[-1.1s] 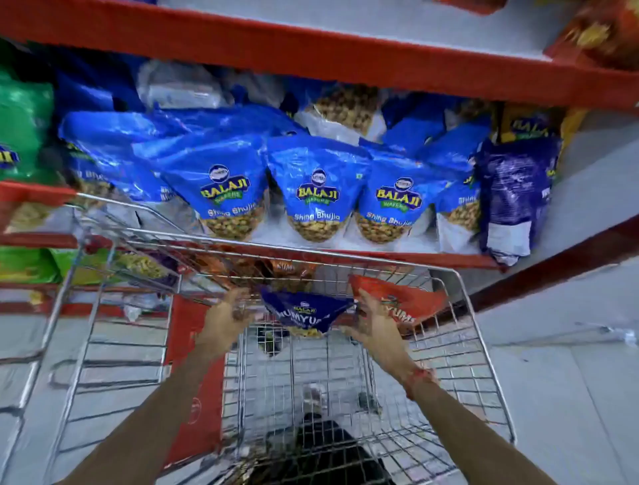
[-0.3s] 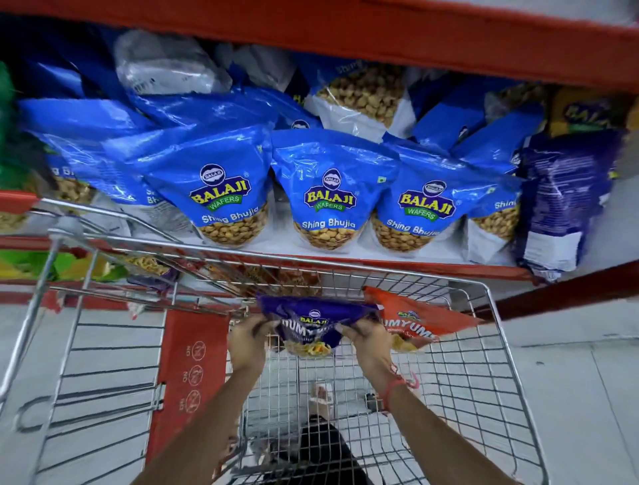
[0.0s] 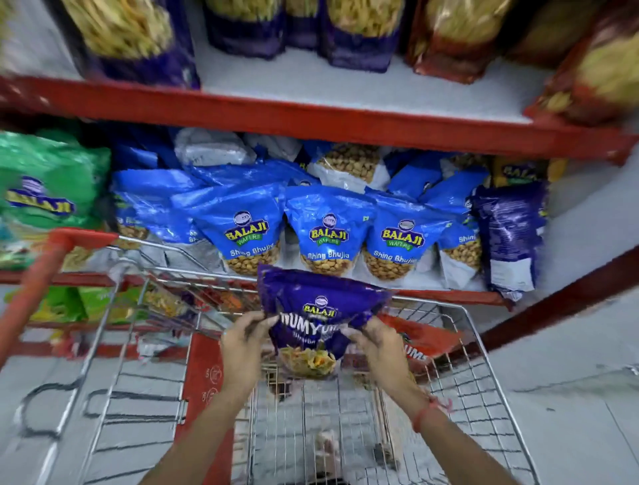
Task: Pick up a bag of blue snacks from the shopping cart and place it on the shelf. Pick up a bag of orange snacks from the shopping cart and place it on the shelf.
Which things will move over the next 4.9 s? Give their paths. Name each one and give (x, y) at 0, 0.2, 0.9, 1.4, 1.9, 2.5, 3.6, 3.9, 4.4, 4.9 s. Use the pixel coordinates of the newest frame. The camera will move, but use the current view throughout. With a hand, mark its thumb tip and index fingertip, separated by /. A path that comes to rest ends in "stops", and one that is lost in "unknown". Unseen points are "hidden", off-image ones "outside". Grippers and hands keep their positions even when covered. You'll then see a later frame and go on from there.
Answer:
dark blue Numyums snack bag: (313, 323) (317, 278) outside outside outside outside outside stops
orange Numyums snack bag: (419, 345) (419, 345) (419, 345) (419, 345) (419, 345) (419, 345) (419, 345) (419, 345) (403, 346) (398, 346)
left hand: (274, 319)/(271, 319) (269, 270)/(266, 272) outside outside outside outside/(216, 6) (312, 234)/(312, 228) (345, 308)/(339, 298) (381, 340)/(362, 325) (367, 333)/(364, 329)
right hand: (345, 333)/(345, 330) (352, 289)/(352, 277) outside outside outside (346, 25)/(326, 6) (390, 246)/(398, 235) (427, 334)/(452, 309) (422, 356)/(427, 350) (426, 351)/(426, 345)

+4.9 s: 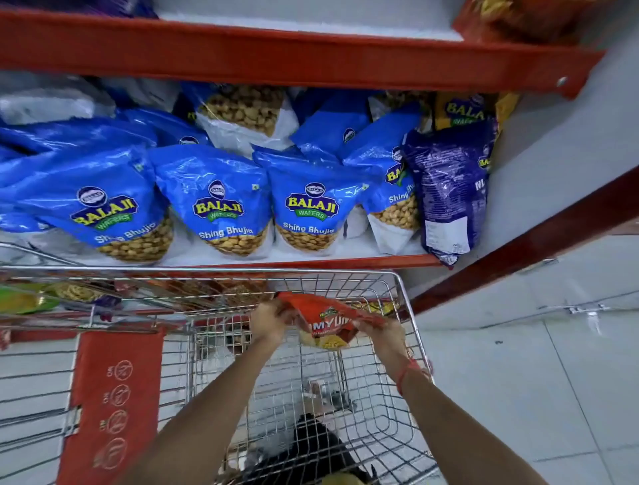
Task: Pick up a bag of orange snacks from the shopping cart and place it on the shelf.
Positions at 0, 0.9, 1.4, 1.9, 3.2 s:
orange Numyums snack bag: (326, 321) (254, 64) outside outside hidden
left hand: (292, 310)/(290, 305) (120, 29)/(109, 21) outside outside outside
right hand: (356, 323)/(358, 315) (374, 55)/(375, 22) outside outside outside

